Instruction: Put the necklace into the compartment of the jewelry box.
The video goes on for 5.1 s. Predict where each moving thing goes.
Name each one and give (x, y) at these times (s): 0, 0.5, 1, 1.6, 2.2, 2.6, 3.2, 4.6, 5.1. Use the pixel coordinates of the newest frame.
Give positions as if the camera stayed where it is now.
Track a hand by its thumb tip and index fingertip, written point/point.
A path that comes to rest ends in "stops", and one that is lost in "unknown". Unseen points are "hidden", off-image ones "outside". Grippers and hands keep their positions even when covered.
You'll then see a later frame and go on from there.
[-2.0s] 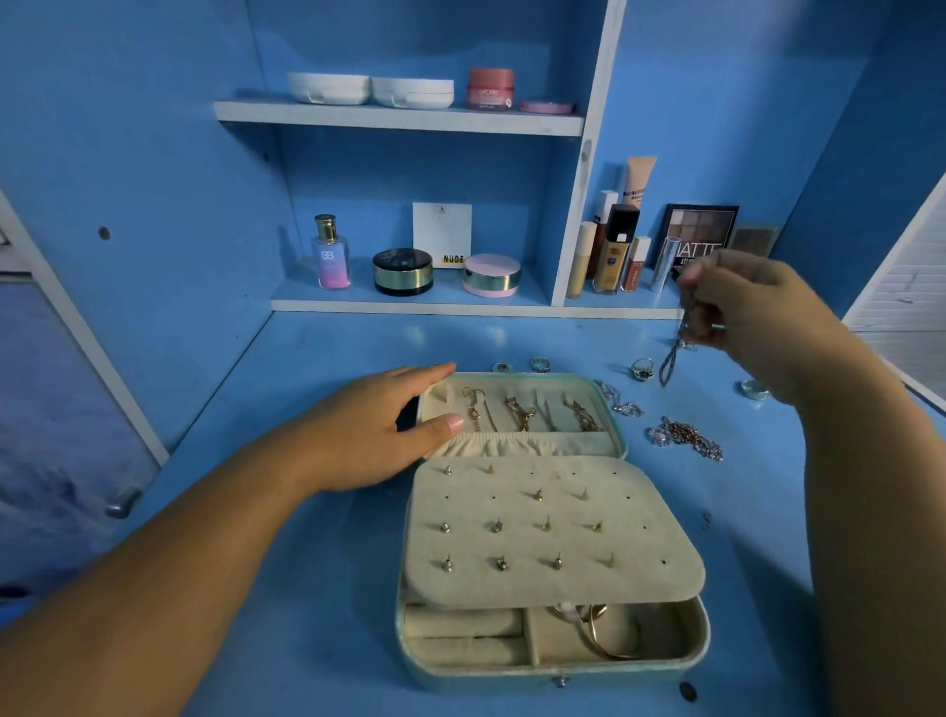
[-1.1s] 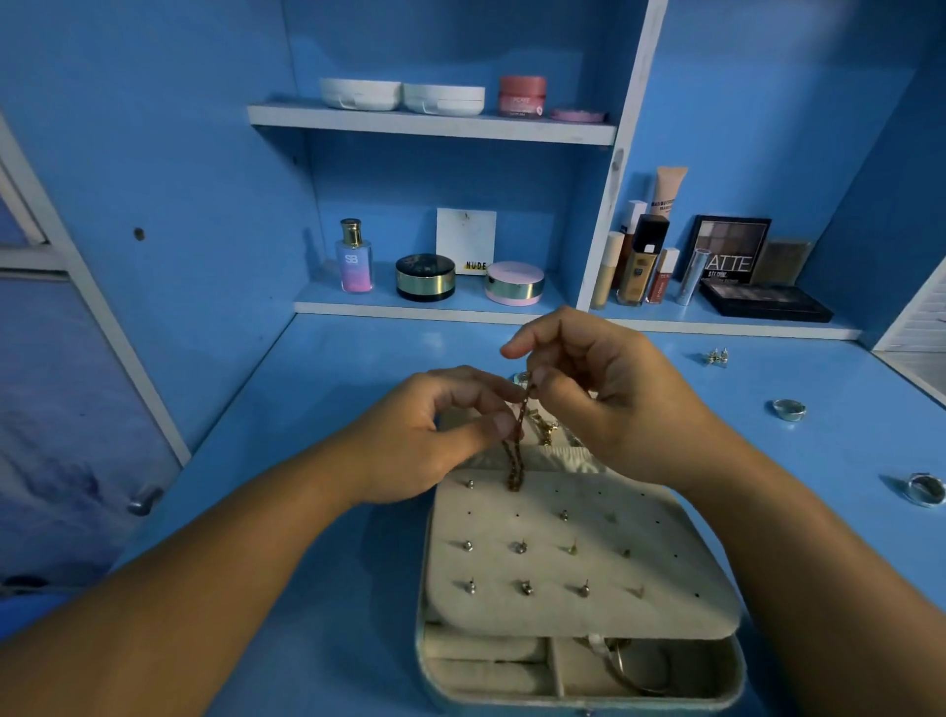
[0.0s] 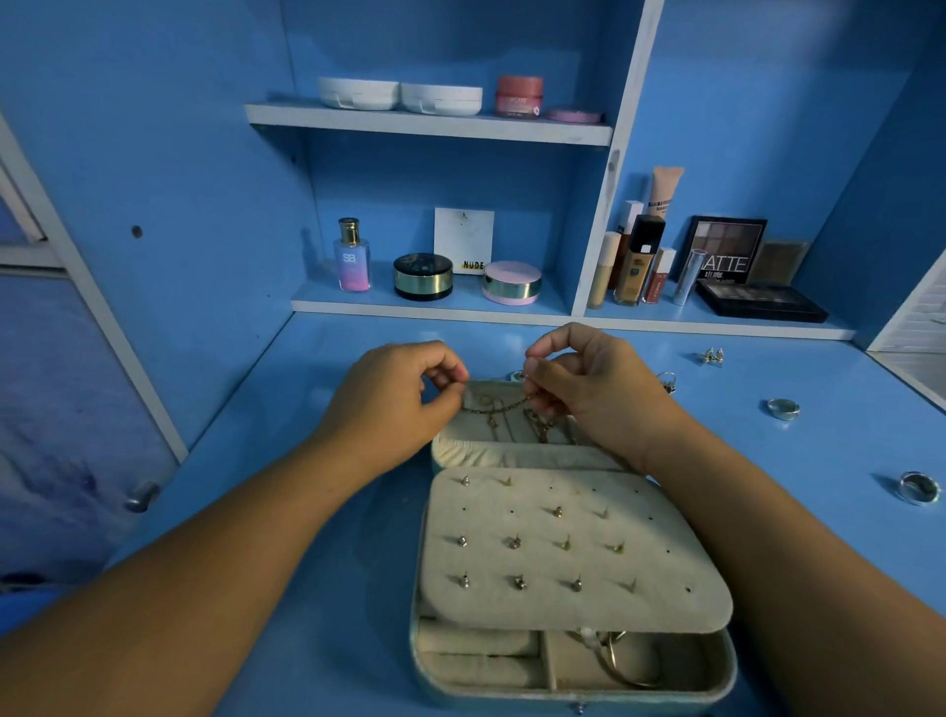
gold link necklace: (494, 404) (489, 409) (490, 408) (490, 408) (492, 417) (487, 415) (492, 414) (472, 413) (468, 421)
left hand: (462, 385)/(469, 383) (460, 380)/(469, 380) (477, 420)/(501, 394) (470, 374)/(472, 389) (491, 399)/(472, 413) (476, 367)/(455, 391) (466, 391)/(475, 361) (468, 455)/(459, 367) (459, 450)/(460, 366)
right hand: (525, 361)/(528, 362) (518, 385)/(509, 384) (513, 407)/(496, 403) (508, 388)/(509, 386) (509, 393)/(507, 389) (509, 390)/(507, 387) (521, 386)/(519, 384) (495, 423)/(460, 429) (500, 414)/(464, 412)

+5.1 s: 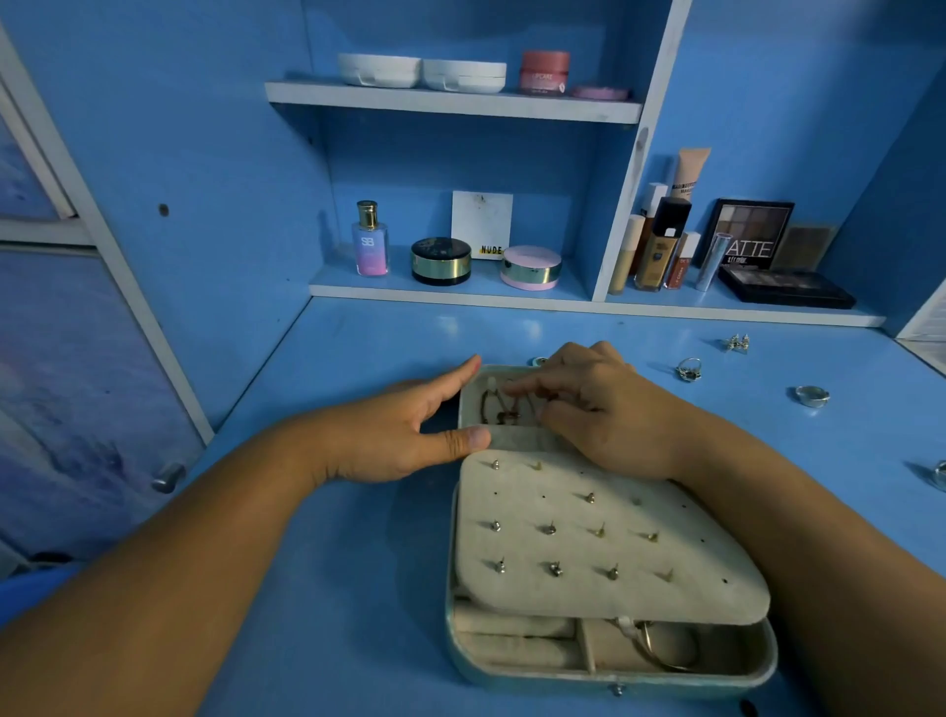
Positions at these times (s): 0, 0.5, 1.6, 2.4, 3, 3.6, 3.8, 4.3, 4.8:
dark beaded necklace: hidden hidden hidden (740, 432) (712, 318) (627, 343) (616, 344) (605, 311) (577, 357)
left hand: (486, 434)/(483, 350) (486, 434)/(483, 352) (488, 433)/(484, 353) (487, 435)/(486, 355) (489, 436)/(490, 354) (634, 372)/(628, 354) (616, 364)/(607, 338) (565, 323)/(585, 334) (551, 340)/(555, 347)
right hand: (527, 399)/(489, 396) (532, 405)/(497, 419) (562, 386)/(545, 373) (733, 433)/(751, 440) (765, 261)/(764, 271) (635, 304)/(635, 308) (624, 309)/(624, 313) (645, 300)/(646, 299) (609, 368)/(595, 371)

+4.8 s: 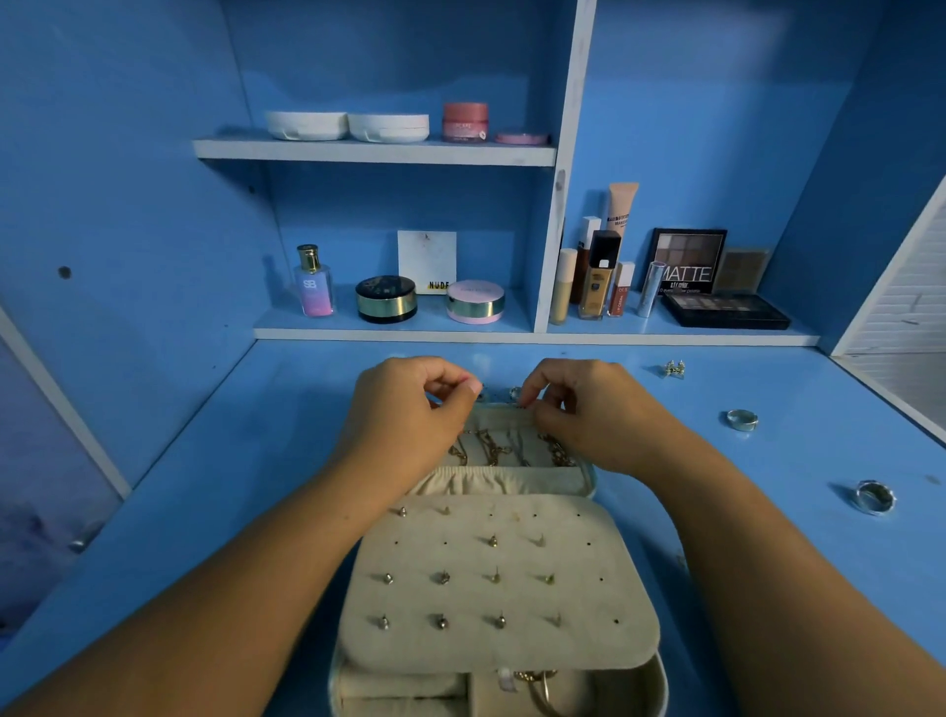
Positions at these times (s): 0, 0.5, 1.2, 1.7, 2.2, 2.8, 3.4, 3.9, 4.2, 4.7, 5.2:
dark beaded necklace: (501, 393) (504, 407) (513, 434) (516, 438) (532, 432) (523, 434) (517, 437) (518, 441) (516, 446) stops
left hand: (474, 378)/(478, 385) (484, 399)/(484, 404) (501, 423)/(501, 430) (494, 433)/(522, 405) (525, 455)/(532, 436) (503, 417)/(491, 444) (505, 434)/(517, 416) (502, 431)/(514, 398) (501, 430)/(509, 397) (504, 463)/(488, 390) (505, 468)/(488, 388)
right hand: (535, 402)/(520, 407) (535, 401)/(518, 410) (536, 414)/(526, 419) (517, 439)/(522, 454) (519, 404)/(534, 427) (521, 382)/(526, 397) (514, 388)/(520, 397) (537, 439)/(548, 441) (523, 462)/(539, 462) (537, 477)/(526, 470) (638, 445)/(644, 433)

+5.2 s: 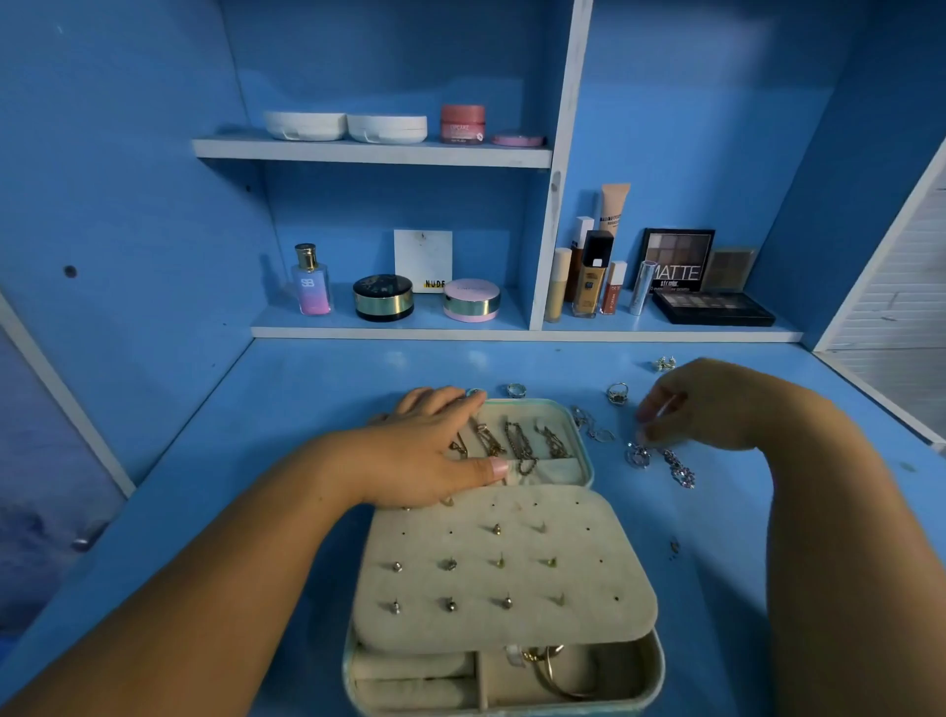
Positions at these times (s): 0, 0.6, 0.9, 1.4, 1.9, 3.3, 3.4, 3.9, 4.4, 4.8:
silver pendant necklace: (658, 460) (665, 456) (641, 338) (510, 367) (486, 326) (467, 347) (468, 360) (465, 390) (468, 402) (487, 417)
left hand: (506, 461)/(487, 385) (505, 462)/(489, 384) (506, 448)/(488, 384) (510, 438)/(539, 432) (448, 336)/(463, 361) (427, 365)/(419, 395) (427, 367)/(411, 403) (443, 377)/(421, 408) (451, 398)/(428, 426) (488, 447)/(464, 466)
right hand: (633, 438)/(639, 427) (668, 415)/(676, 434) (637, 311)/(636, 314) (509, 345)/(508, 344) (533, 347)/(516, 353) (514, 342)/(508, 371) (508, 362)/(510, 383) (505, 394)/(498, 390) (500, 406)/(493, 402) (518, 407)/(509, 409)

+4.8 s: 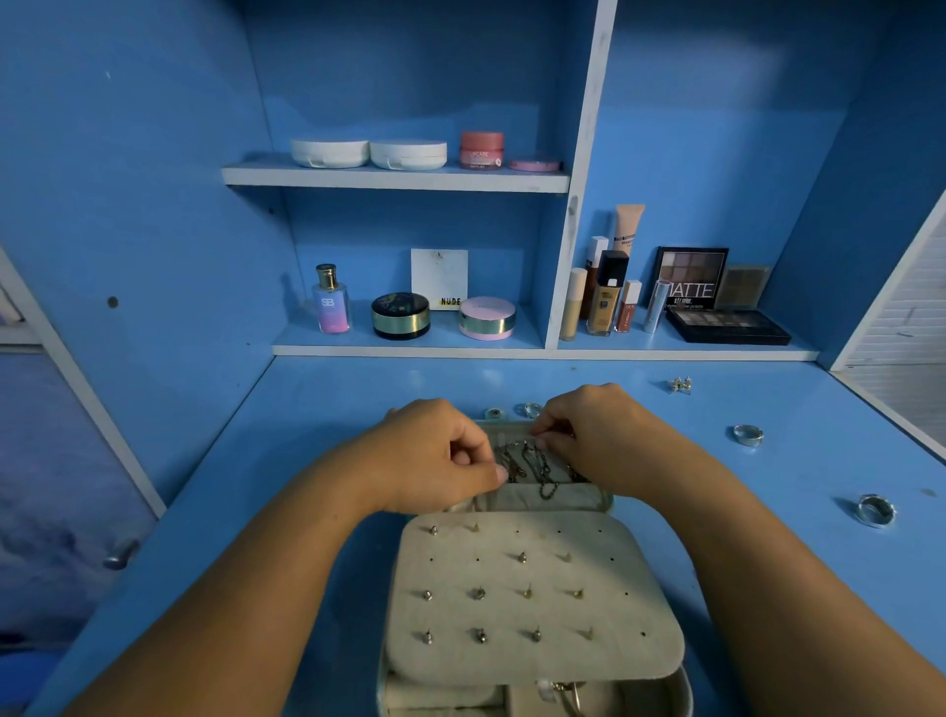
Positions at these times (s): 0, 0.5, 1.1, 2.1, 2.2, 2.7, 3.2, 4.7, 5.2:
silver pendant necklace: (514, 448) (486, 475) (493, 446) (490, 465) (491, 462) (494, 463) hidden hidden (493, 464)
left hand: (508, 470)/(485, 489) (488, 439)/(497, 431) (495, 417)/(481, 447) (475, 454)/(478, 455) (482, 460)/(480, 464) (459, 423)/(475, 401) (470, 442)/(487, 404) (396, 460)/(420, 414) (397, 462)/(426, 413)
right hand: (537, 429)/(528, 431) (516, 440)/(522, 449) (526, 410)/(523, 420) (512, 468)/(520, 470) (508, 459)/(515, 464) (506, 450)/(491, 451) (487, 485)/(484, 482) (499, 482)/(488, 483) (604, 428)/(607, 427)

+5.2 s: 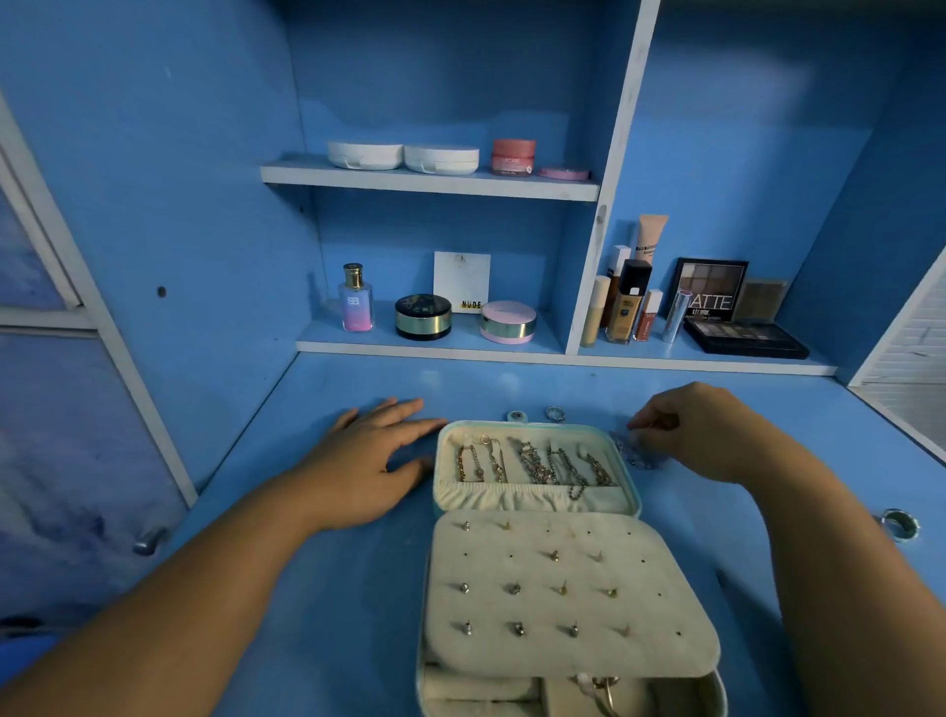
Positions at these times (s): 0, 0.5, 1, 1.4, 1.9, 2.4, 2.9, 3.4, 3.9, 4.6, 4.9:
thin silver chain necklace: (639, 452) (639, 452) (641, 449) (541, 378) (516, 401) (487, 391) (486, 412) (501, 408) (515, 400) (503, 402) (486, 432)
left hand: (426, 459)/(450, 413) (428, 457)/(449, 415) (427, 459)/(443, 413) (451, 422)/(469, 398) (499, 451)/(510, 472) (422, 375)/(442, 395) (466, 383)/(493, 386) (470, 396)/(484, 404) (511, 437)/(544, 444) (457, 402)/(475, 429) (443, 421)/(455, 456)
right hand: (627, 434)/(629, 433) (615, 444)/(612, 431) (628, 405)/(631, 419) (547, 378)/(543, 375) (530, 386)/(531, 379) (560, 384)/(561, 395) (523, 443)/(511, 417) (531, 401)/(513, 415) (530, 378)/(511, 385) (546, 380)/(555, 406) (518, 417)/(537, 441)

